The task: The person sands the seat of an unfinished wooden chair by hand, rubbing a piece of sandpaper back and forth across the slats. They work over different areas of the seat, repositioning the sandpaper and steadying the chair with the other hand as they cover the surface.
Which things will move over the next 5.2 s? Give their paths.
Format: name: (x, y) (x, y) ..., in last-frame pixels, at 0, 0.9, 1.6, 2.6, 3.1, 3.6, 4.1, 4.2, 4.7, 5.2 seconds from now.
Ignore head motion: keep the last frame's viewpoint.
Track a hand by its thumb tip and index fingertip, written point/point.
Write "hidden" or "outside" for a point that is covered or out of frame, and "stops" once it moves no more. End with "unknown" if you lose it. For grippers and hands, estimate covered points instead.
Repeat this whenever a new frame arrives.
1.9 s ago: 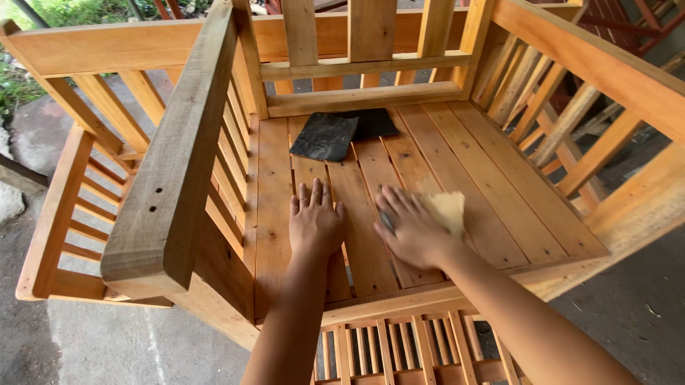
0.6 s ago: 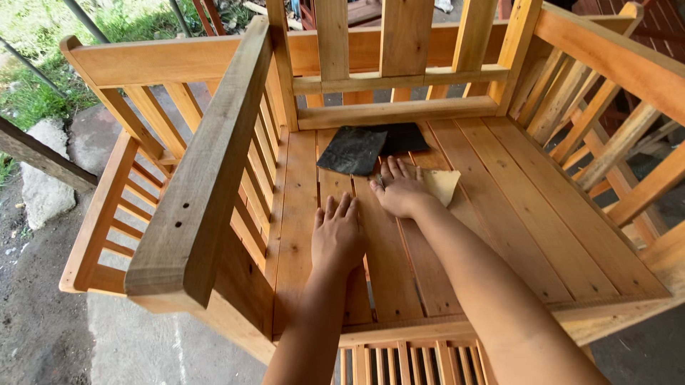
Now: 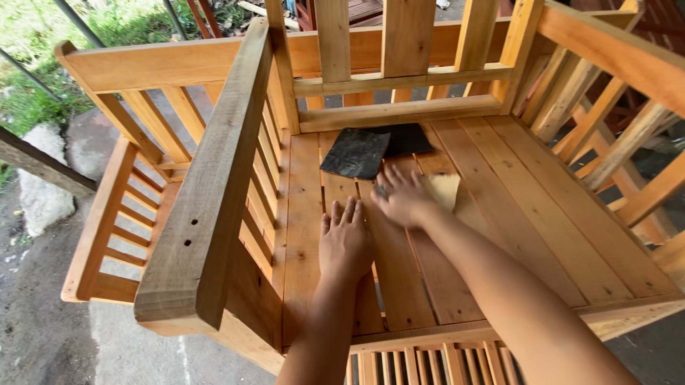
tan-backed folded sandpaper: (425, 190) (409, 184) (406, 185) (446, 232) (432, 185) (461, 228) (453, 241) (456, 248) (424, 212) (410, 193)
left hand: (364, 224)/(356, 200) (354, 219)/(347, 194) (357, 217)/(348, 196) (370, 218)/(356, 196) (371, 218)/(354, 195) (378, 227)/(357, 203) (375, 234)/(355, 210) (371, 231)/(352, 209) (350, 229)/(338, 207) (341, 224)/(326, 203)
right hand: (371, 193)/(378, 169) (355, 184)/(363, 162) (355, 185)/(363, 162) (391, 241)/(396, 207) (381, 184)/(390, 159) (407, 239)/(408, 208) (398, 261)/(396, 222) (403, 276)/(396, 234) (372, 219)/(372, 192) (354, 193)/(364, 167)

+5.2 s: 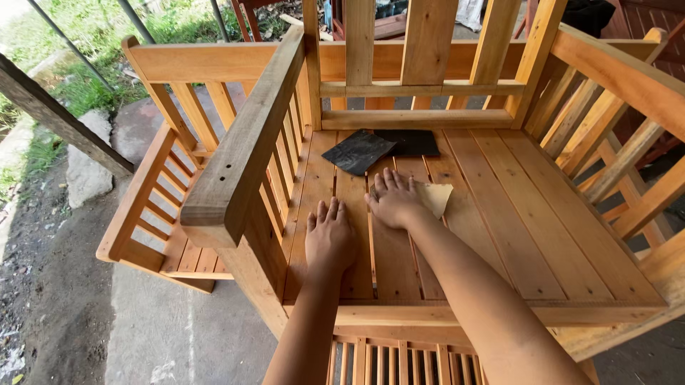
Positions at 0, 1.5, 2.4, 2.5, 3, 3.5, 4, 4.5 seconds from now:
tan-backed folded sandpaper: (420, 199) (425, 238) (443, 264) (435, 240) (462, 248) (444, 185) (466, 200) (514, 213)
left hand: (351, 220)/(340, 200) (359, 228)/(344, 204) (361, 225)/(346, 205) (360, 226)/(346, 206) (374, 228)/(356, 206) (391, 212)/(366, 191) (386, 188)/(373, 172) (380, 185)/(381, 170)
right hand: (367, 193)/(379, 171) (368, 242)/(373, 212) (383, 273)/(388, 237) (378, 243)/(383, 214) (405, 261)/(405, 227) (398, 185)/(405, 163) (421, 201)/(425, 179) (474, 214)/(471, 197)

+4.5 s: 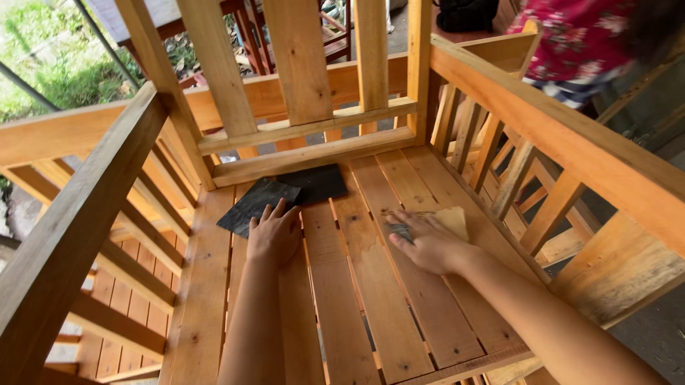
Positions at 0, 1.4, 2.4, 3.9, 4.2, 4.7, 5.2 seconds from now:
tan-backed folded sandpaper: (432, 227) (417, 205) (453, 201) (378, 185) (380, 195) (374, 178) (389, 222)
worn dark grey sandpaper sheet: (258, 206) (385, 195) (420, 193) (402, 173) stops
flat black sandpaper sheet: (315, 184) (441, 170) (431, 163) (438, 157) stops
left hand: (298, 223)/(298, 205) (368, 229)/(348, 200) (397, 203)/(391, 193) (318, 224)/(295, 205) stops
right hand: (394, 237)/(392, 217) (415, 219)/(417, 192) (451, 213)/(452, 193) (344, 196)/(352, 173) (344, 212)/(351, 187) (338, 188)/(345, 169) (358, 249)/(354, 220)

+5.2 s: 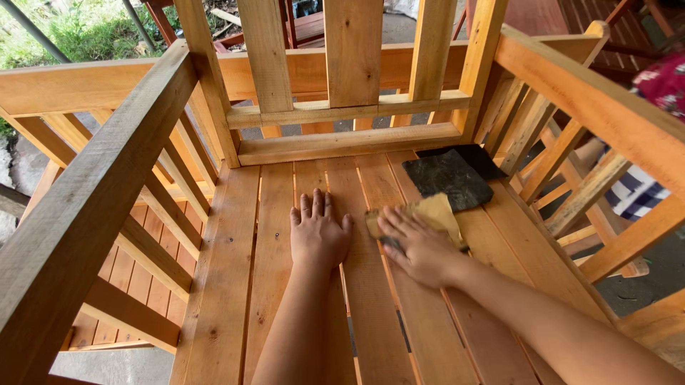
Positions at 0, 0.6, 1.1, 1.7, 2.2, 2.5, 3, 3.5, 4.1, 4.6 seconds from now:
tan-backed folded sandpaper: (421, 224) (425, 216) (411, 175) (428, 212) (464, 277) (429, 205) (439, 241) (451, 268) (455, 278) (439, 232)
left hand: (347, 215)/(324, 191) (347, 213)/(324, 190) (346, 213)/(324, 190) (351, 221)/(327, 198) (358, 232)/(333, 209) (366, 235)/(340, 210) stops
right hand: (385, 249)/(381, 216) (381, 236)/(383, 203) (361, 173)/(369, 153) (375, 220)/(378, 191) (411, 302)/(406, 257) (373, 206)/(385, 180) (383, 252)/(384, 217) (400, 291)/(395, 248) (397, 300)/(393, 256) (379, 241)/(383, 207)

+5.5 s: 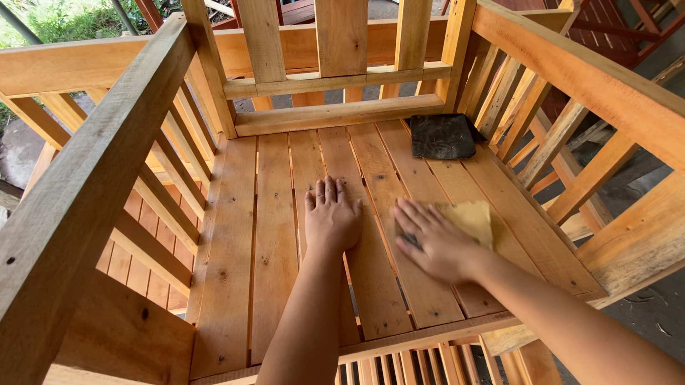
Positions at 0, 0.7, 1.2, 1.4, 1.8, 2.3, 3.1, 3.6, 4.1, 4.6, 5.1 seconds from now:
tan-backed folded sandpaper: (451, 226) (440, 207) (451, 235) (429, 199) (433, 219) (404, 171) (374, 163) (348, 180) (363, 235) (338, 175) (342, 189)
left hand: (357, 199)/(335, 177) (357, 200)/(335, 178) (355, 201)/(335, 180) (356, 203)/(334, 180) (354, 200)/(334, 179) (352, 201)/(331, 179) (365, 197)/(357, 194) (381, 187)/(369, 164) (406, 244)/(389, 214) (375, 172)/(363, 153) (375, 196)/(368, 174)
right hand: (398, 239)/(397, 204) (387, 219)/(388, 186) (398, 254)/(395, 216) (376, 210)/(381, 178) (377, 238)/(376, 202) (353, 173)/(360, 151) (430, 152)/(417, 144) (397, 195)/(393, 175) (397, 185)/(395, 169) (397, 182)/(399, 167) (389, 165)/(393, 153)

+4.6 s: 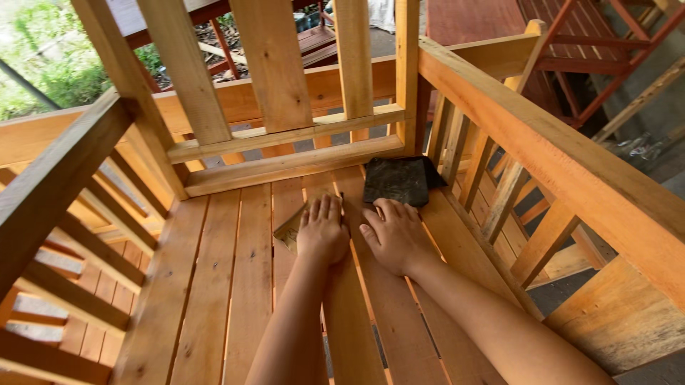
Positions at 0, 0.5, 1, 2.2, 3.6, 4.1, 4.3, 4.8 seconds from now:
tan-backed folded sandpaper: (308, 219) (310, 236) (310, 209) (293, 223) (284, 202) (287, 237) (286, 214) (284, 227)
left hand: (346, 215)/(334, 194) (344, 242)/(338, 217) (341, 212)/(338, 189) (327, 218)/(315, 199) (314, 200)/(305, 179) (319, 233)/(311, 218) (318, 207)/(306, 193) (318, 222)/(310, 208)
right hand: (364, 228)/(367, 210) (359, 207)/(365, 192) (356, 199)/(363, 191) (354, 201)/(363, 190) (351, 200)/(363, 186) (345, 203)/(357, 181) (339, 211)/(351, 184) (335, 209)/(347, 181)

